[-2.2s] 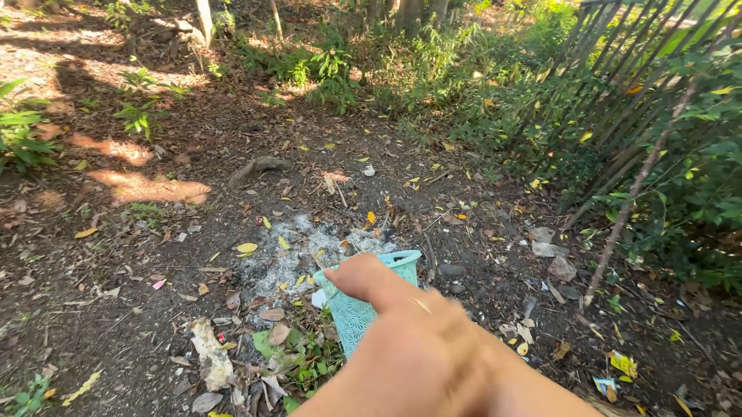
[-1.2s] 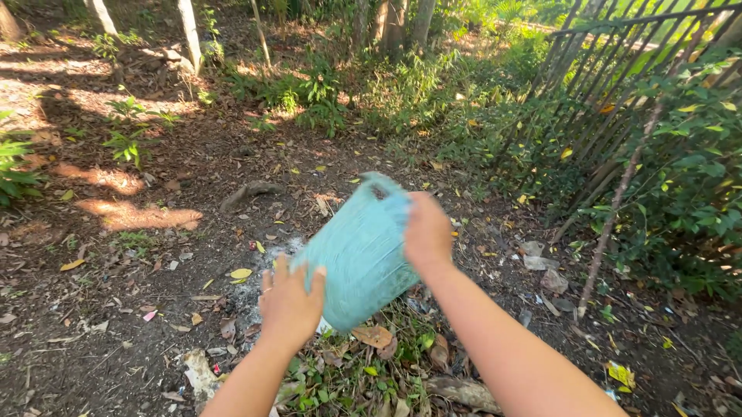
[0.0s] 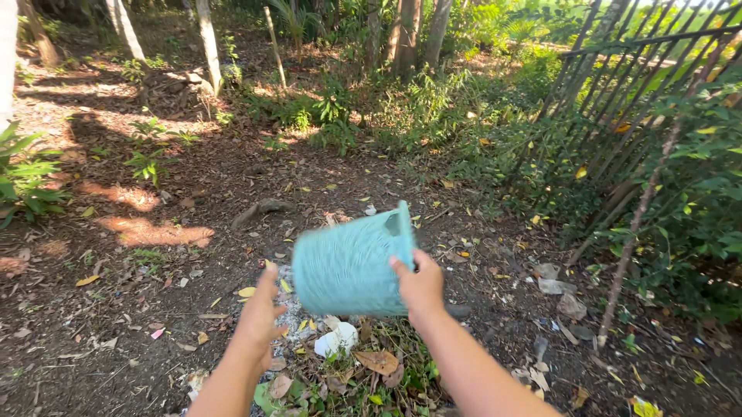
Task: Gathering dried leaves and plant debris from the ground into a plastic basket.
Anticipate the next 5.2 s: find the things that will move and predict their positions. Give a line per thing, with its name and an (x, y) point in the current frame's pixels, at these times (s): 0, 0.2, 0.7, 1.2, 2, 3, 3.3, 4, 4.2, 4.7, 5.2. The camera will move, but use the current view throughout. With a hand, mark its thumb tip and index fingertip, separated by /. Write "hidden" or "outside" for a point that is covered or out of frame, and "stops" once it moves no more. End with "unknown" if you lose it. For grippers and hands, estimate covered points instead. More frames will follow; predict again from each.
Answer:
teal plastic basket: (354, 264) (377, 256) (284, 302) (277, 298) (226, 311) (75, 316) (60, 295) (137, 215) (147, 189) (158, 140) (174, 104)
left hand: (272, 267)/(269, 277) (303, 279)/(292, 288) (269, 357)/(248, 331) (259, 354)/(247, 335) (203, 376)/(186, 361) (52, 378)/(38, 371) (30, 357)/(17, 348) (116, 254)/(106, 247) (127, 224)/(119, 218) (139, 167)/(132, 161) (159, 125)/(153, 123)
right hand: (397, 258)/(398, 253) (367, 300)/(363, 288) (375, 356)/(345, 327) (453, 344)/(459, 304) (408, 321)/(416, 282) (299, 254)/(313, 227) (226, 219)/(233, 219) (257, 144)/(252, 157) (255, 120)/(251, 134) (246, 90)/(242, 105) (254, 58)/(252, 75)

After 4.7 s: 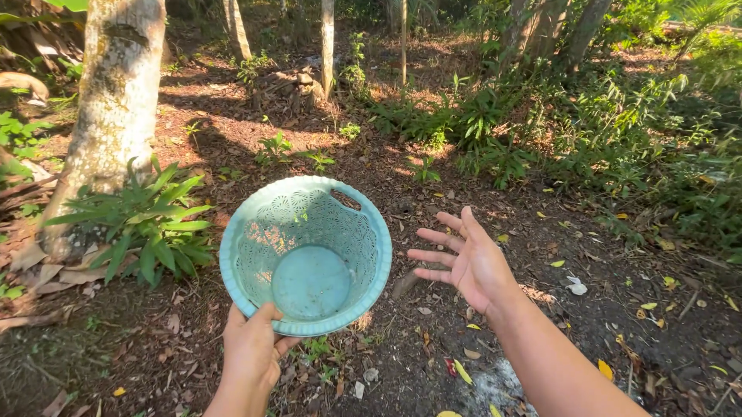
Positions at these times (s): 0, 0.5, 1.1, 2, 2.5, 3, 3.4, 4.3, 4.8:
teal plastic basket: (305, 256) (321, 177) (343, 98) (356, 49) (339, 42) (331, 57) (326, 73) (325, 154) (331, 157)
left hand: (276, 309)/(266, 289) (301, 211)/(291, 204) (327, 117)/(320, 116) (348, 62)/(340, 64) (344, 53)/(330, 57) (338, 65)/(328, 69) (333, 80)/(322, 85) (324, 157)/(315, 159) (317, 152)/(308, 150)
right hand: (470, 208)/(439, 213) (454, 125)/(434, 142) (443, 53)/(430, 73) (451, 2)/(439, 21) (439, 9)/(428, 26) (408, 36)/(403, 51) (392, 62)/(390, 76) (373, 146)/(371, 150) (350, 158)/(351, 156)

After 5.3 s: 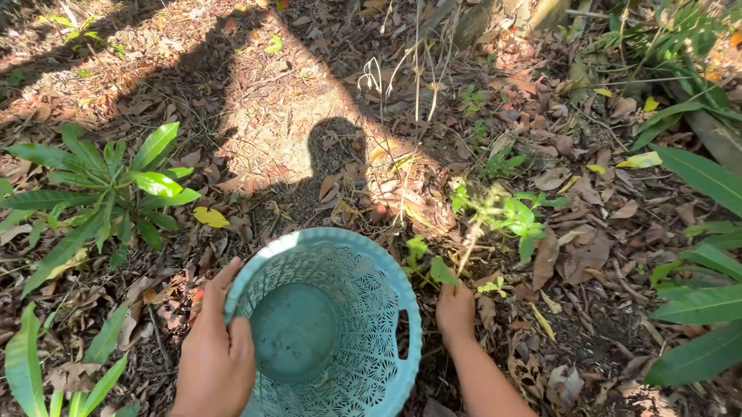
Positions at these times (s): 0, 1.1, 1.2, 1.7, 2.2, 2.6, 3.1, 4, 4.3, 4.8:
teal plastic basket: (319, 328) (355, 326) (344, 324) (336, 314) (340, 305) (354, 300) (335, 302) (288, 292) (284, 290) (270, 284)
small green leafy weed: (435, 257) (331, 298) (335, 291) (353, 261) stops
handful of brown dried leaves: hidden hidden hidden hidden (517, 302) (531, 220) (291, 305) stops
pale dry branching stalk: (412, 98) (412, 98) (412, 98) (412, 98) (412, 98) (412, 98) (412, 98) (412, 98) (412, 98) (418, 123)
left hand: (242, 314)/(230, 262) (288, 295)/(283, 242) (272, 298)/(266, 241) (262, 292)/(255, 235) (279, 268)/(277, 219) (317, 248)/(310, 209) (278, 250)/(278, 215) (223, 262)/(210, 221) (210, 254)/(203, 224) (183, 251)/(179, 223)
right hand: (447, 276)/(439, 291) (361, 307)/(368, 297) (366, 318)/(365, 307) (488, 388)/(478, 303) (509, 327)/(499, 306) (522, 249)/(526, 223) (445, 283)/(449, 249) (422, 233)/(431, 217) (387, 241)/(390, 229) (407, 222)/(410, 208)

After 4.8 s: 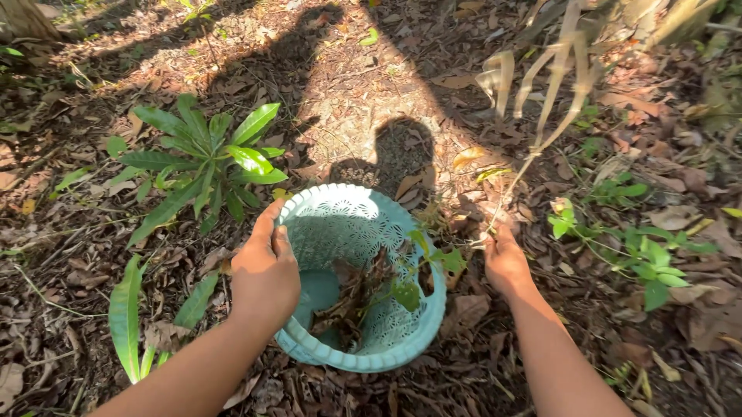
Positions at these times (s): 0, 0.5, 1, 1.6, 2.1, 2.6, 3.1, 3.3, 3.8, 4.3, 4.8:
teal plastic basket: (355, 278) (349, 275) (368, 293) (387, 318) (387, 312) (384, 313) (387, 314) (385, 309) (375, 303) stops
pale dry branching stalk: (539, 133) (527, 213) (361, 248) hidden hidden hidden hidden hidden hidden hidden hidden
forked twig with leaf debris: hidden hidden hidden hidden (544, 380) (608, 310) (468, 296) (542, 300) (546, 311) hidden hidden
bunch of dried leaves and twigs: hidden hidden hidden hidden hidden hidden hidden hidden hidden (510, 357) (680, 305)
left hand: (281, 230)/(279, 202) (273, 237)/(269, 210) (311, 234)/(299, 212) (359, 284)/(349, 220) (356, 275)/(351, 219) (346, 274)/(352, 221) (349, 256)/(356, 221) (331, 254)/(336, 216) (318, 250)/(322, 213) (315, 252)/(318, 214) (327, 257)/(331, 217)
right hand: (489, 237)/(493, 223) (524, 262)/(505, 275) (379, 312)/(390, 331) (433, 335)/(435, 328) (549, 363)/(546, 350) (640, 327)/(637, 321) (476, 307)/(468, 270) (546, 349)/(537, 313) (559, 385)/(536, 361) (523, 360)/(513, 344) (621, 269)/(658, 250)

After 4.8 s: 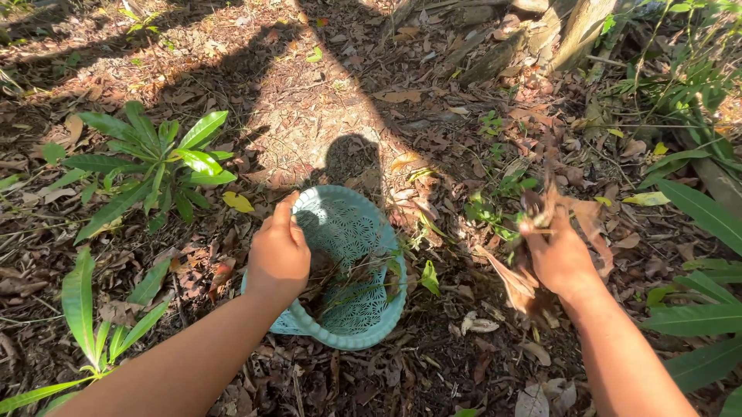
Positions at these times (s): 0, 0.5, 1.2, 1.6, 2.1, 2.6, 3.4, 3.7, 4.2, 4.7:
teal plastic basket: (335, 268) (336, 262) (286, 251) (283, 249) (288, 250) (324, 254) (388, 243) (423, 254) (444, 255) (482, 262)
small green leafy weed: (410, 269) (410, 269) (410, 269) (410, 269) (410, 269) (442, 237) (477, 201) (505, 210) (537, 225) (582, 257)
bunch of dried leaves and twigs: (547, 237) (345, 240) (298, 244) (298, 244) (298, 244) (298, 244) hidden hidden hidden hidden
handful of dark leaf litter: hidden hidden hidden (463, 282) (483, 278) (403, 204) (399, 262) (426, 263) (439, 264) hidden
broad grey dried leaf: (495, 413) (495, 413) (495, 413) (495, 413) (495, 413) (495, 413) (495, 413) (495, 413) outside (586, 370)
left hand: (292, 226)/(294, 194) (284, 222)/(283, 190) (222, 250)/(204, 195) (213, 246)/(201, 196) (219, 237)/(214, 190) (272, 229)/(272, 183) (316, 234)/(305, 203) (366, 239)/(337, 212) (412, 244)/(385, 201) (445, 260)/(432, 206)
right hand: (521, 226)/(547, 212) (386, 250)/(391, 238) (418, 308)/(407, 298) (436, 293)/(427, 285) (497, 293)/(494, 275) (390, 208)/(406, 188) (592, 331)/(582, 309) outside/(559, 366) (572, 413)/(568, 404) (610, 376)/(600, 366)

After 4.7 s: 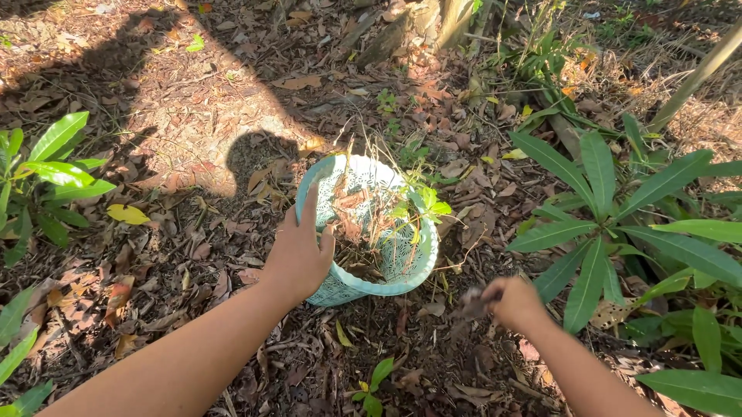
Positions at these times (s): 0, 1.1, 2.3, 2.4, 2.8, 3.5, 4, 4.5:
teal plastic basket: (363, 229) (375, 226) (388, 233) (387, 231) (386, 228) (325, 198) (313, 171) (326, 170)
small green leafy weed: (420, 206) (452, 215) (452, 215) (452, 215) (452, 215) (365, 136) (354, 128) (361, 137)
broad grey dried leaf: (470, 307) (402, 235) (402, 235) (402, 235) (402, 235) (348, 177) (329, 160) (340, 167)
left hand: (328, 234)/(309, 185) (334, 226)/(324, 177) (347, 236)/(341, 182) (346, 235)/(340, 182) (342, 233)/(335, 180) (280, 202)/(254, 176) (292, 181)/(258, 151) (305, 202)/(272, 165)
right hand: (489, 308)/(482, 301) (490, 359)/(480, 351) (496, 366)/(504, 352) (495, 360)/(503, 348) (519, 241)/(536, 247) (481, 185)/(483, 185) (473, 208)/(474, 204) (488, 212)/(488, 205)

